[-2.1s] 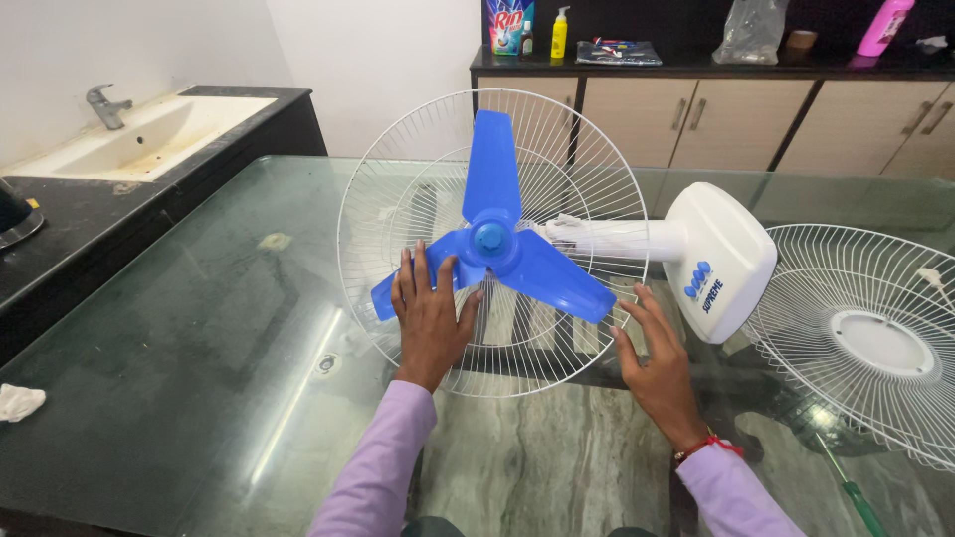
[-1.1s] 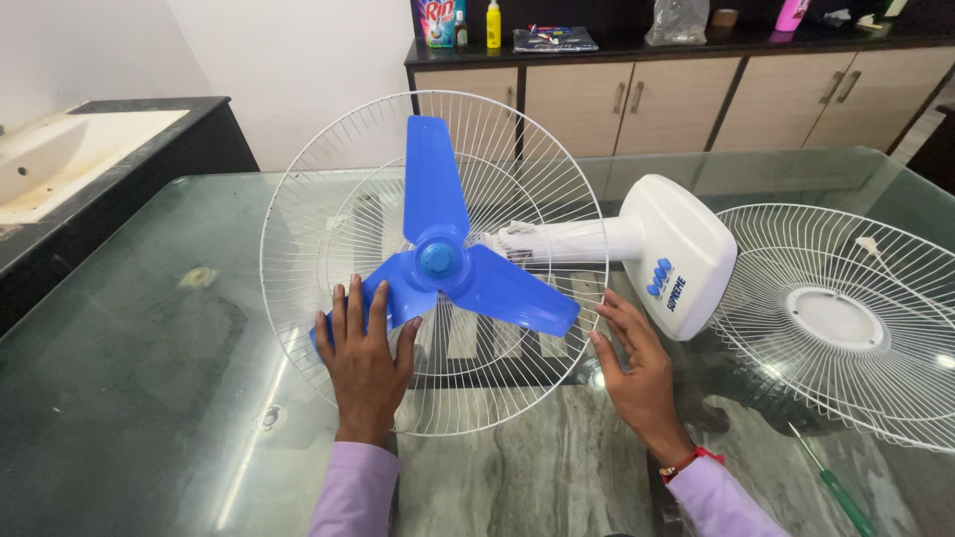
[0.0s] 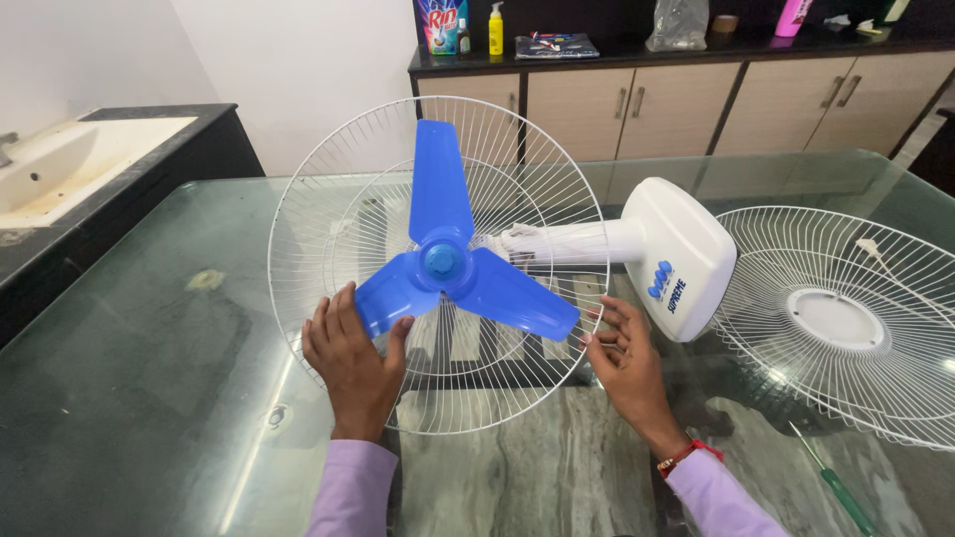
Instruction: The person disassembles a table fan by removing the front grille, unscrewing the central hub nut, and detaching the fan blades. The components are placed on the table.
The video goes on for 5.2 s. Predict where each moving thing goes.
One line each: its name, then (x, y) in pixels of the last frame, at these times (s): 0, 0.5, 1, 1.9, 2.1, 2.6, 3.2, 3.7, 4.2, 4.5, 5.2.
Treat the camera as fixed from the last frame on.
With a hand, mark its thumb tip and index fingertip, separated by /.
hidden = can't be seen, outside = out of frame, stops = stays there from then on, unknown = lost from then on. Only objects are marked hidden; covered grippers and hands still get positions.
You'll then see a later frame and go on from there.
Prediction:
left hand: (406, 318)/(350, 288) (224, 218)/(203, 211) (418, 289)/(364, 247) (441, 292)/(400, 254) (444, 291)/(401, 254) (448, 294)/(403, 250) (452, 269)/(442, 242) (457, 265)/(435, 247) (448, 274)/(436, 245) (453, 275)/(423, 253) (431, 279)/(396, 261)
right hand: (589, 340)/(603, 299) (589, 338)/(596, 306) (589, 337)/(596, 304) (595, 234)/(599, 209) (614, 196)/(616, 178) (553, 304)/(562, 271) (544, 331)/(552, 292) stops

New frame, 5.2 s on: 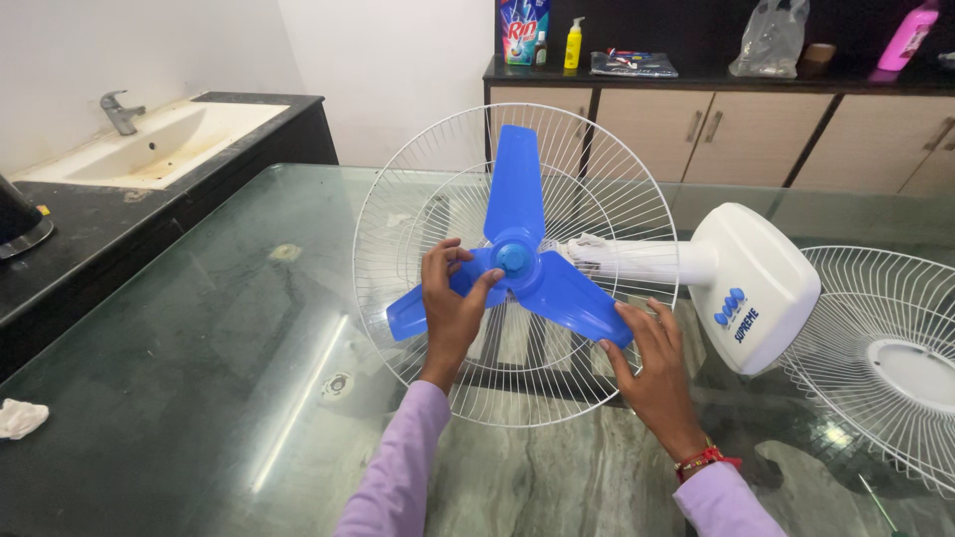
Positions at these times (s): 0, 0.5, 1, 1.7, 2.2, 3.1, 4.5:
left hand: (503, 275)/(472, 254) (523, 283)/(491, 245) (540, 284)/(508, 241) (531, 279)/(499, 254) (519, 277)/(520, 253) (534, 262)/(507, 245) (536, 266)/(509, 254)

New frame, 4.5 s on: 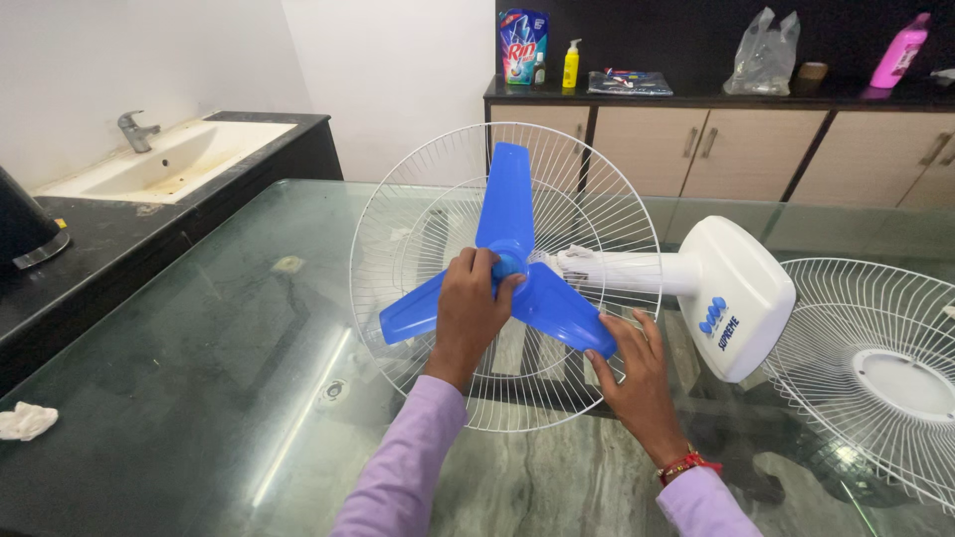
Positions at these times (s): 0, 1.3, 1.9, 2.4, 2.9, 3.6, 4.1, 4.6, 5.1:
left hand: (522, 275)/(496, 263) (513, 268)/(498, 254) (502, 280)/(520, 271) (511, 274)/(510, 247) (522, 273)/(505, 244) (519, 274)/(493, 254) (515, 277)/(497, 255) (518, 277)/(490, 255) (510, 282)/(505, 255)
right hand: (588, 354)/(603, 317) (587, 352)/(601, 314) (587, 351)/(602, 315) (588, 352)/(603, 316) (589, 351)/(602, 314) (577, 315)/(586, 288) (589, 327)/(590, 307) stops

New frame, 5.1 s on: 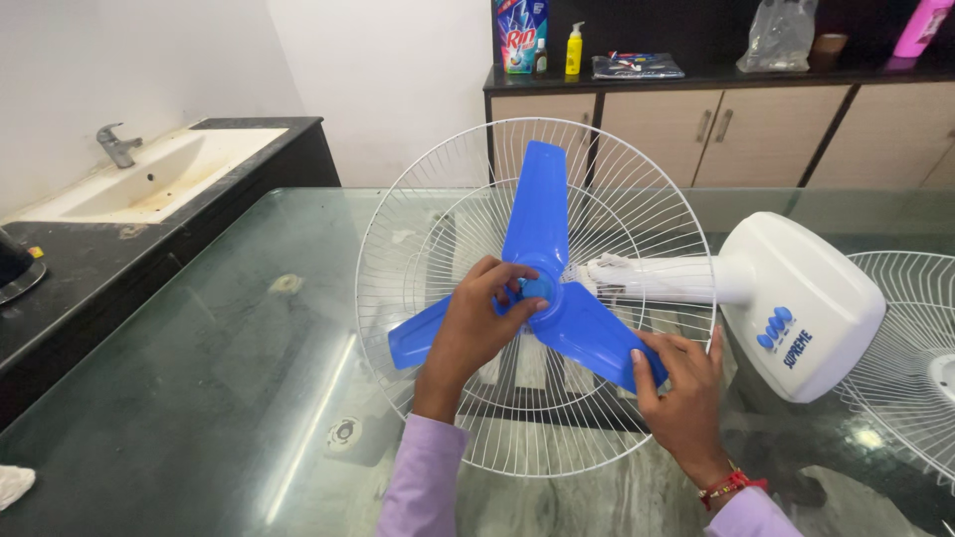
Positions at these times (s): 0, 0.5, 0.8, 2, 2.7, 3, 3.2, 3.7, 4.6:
right hand: (636, 356)/(636, 334) (636, 354)/(637, 333) (636, 355)/(637, 334) (634, 352)/(651, 318) (649, 357)/(666, 315) (649, 357)/(663, 317) (650, 357)/(664, 317) (648, 355)/(660, 318) (647, 354)/(645, 337)

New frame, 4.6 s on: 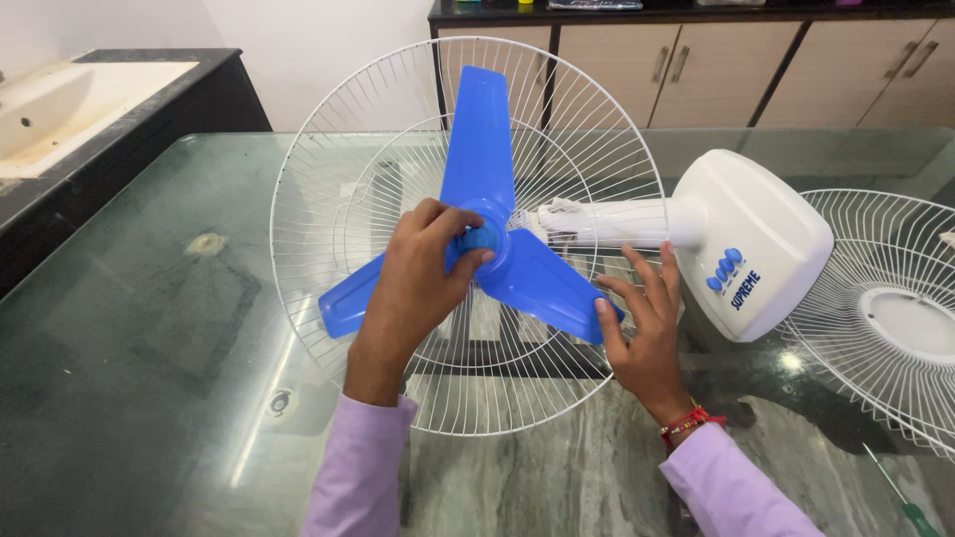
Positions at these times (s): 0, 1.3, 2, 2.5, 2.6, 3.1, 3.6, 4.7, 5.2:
left hand: (487, 257)/(481, 222) (484, 223)/(435, 219) (480, 260)/(505, 234) (501, 231)/(460, 213) (514, 245)/(474, 225) (490, 276)/(528, 224) (507, 249)/(459, 225) (500, 233)/(444, 215) (462, 272)/(513, 222)

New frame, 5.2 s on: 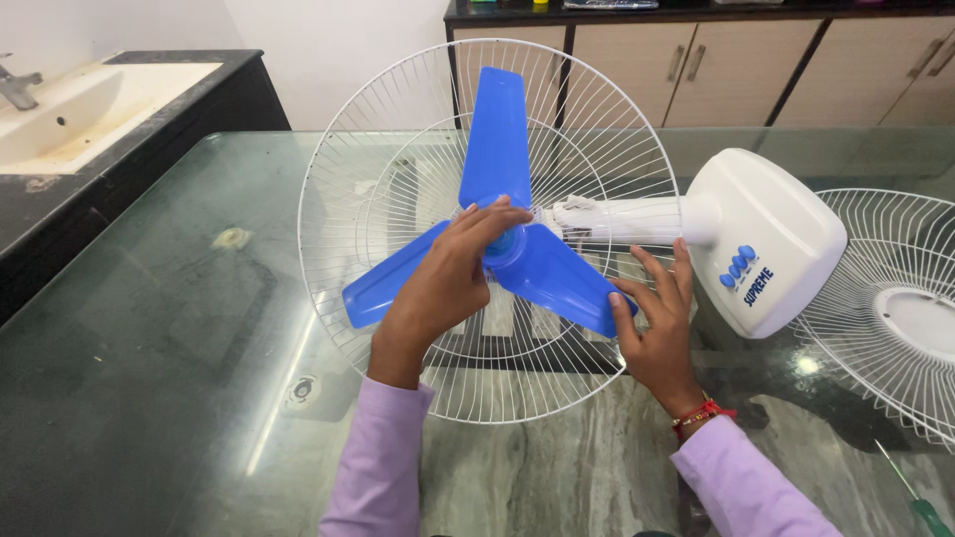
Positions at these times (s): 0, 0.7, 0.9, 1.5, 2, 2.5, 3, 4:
left hand: (478, 263)/(528, 214) (505, 253)/(505, 221) (490, 257)/(520, 220) (517, 255)/(498, 221) (490, 249)/(503, 201) (519, 239)/(501, 221) (522, 237)/(500, 199) (504, 237)/(505, 202)

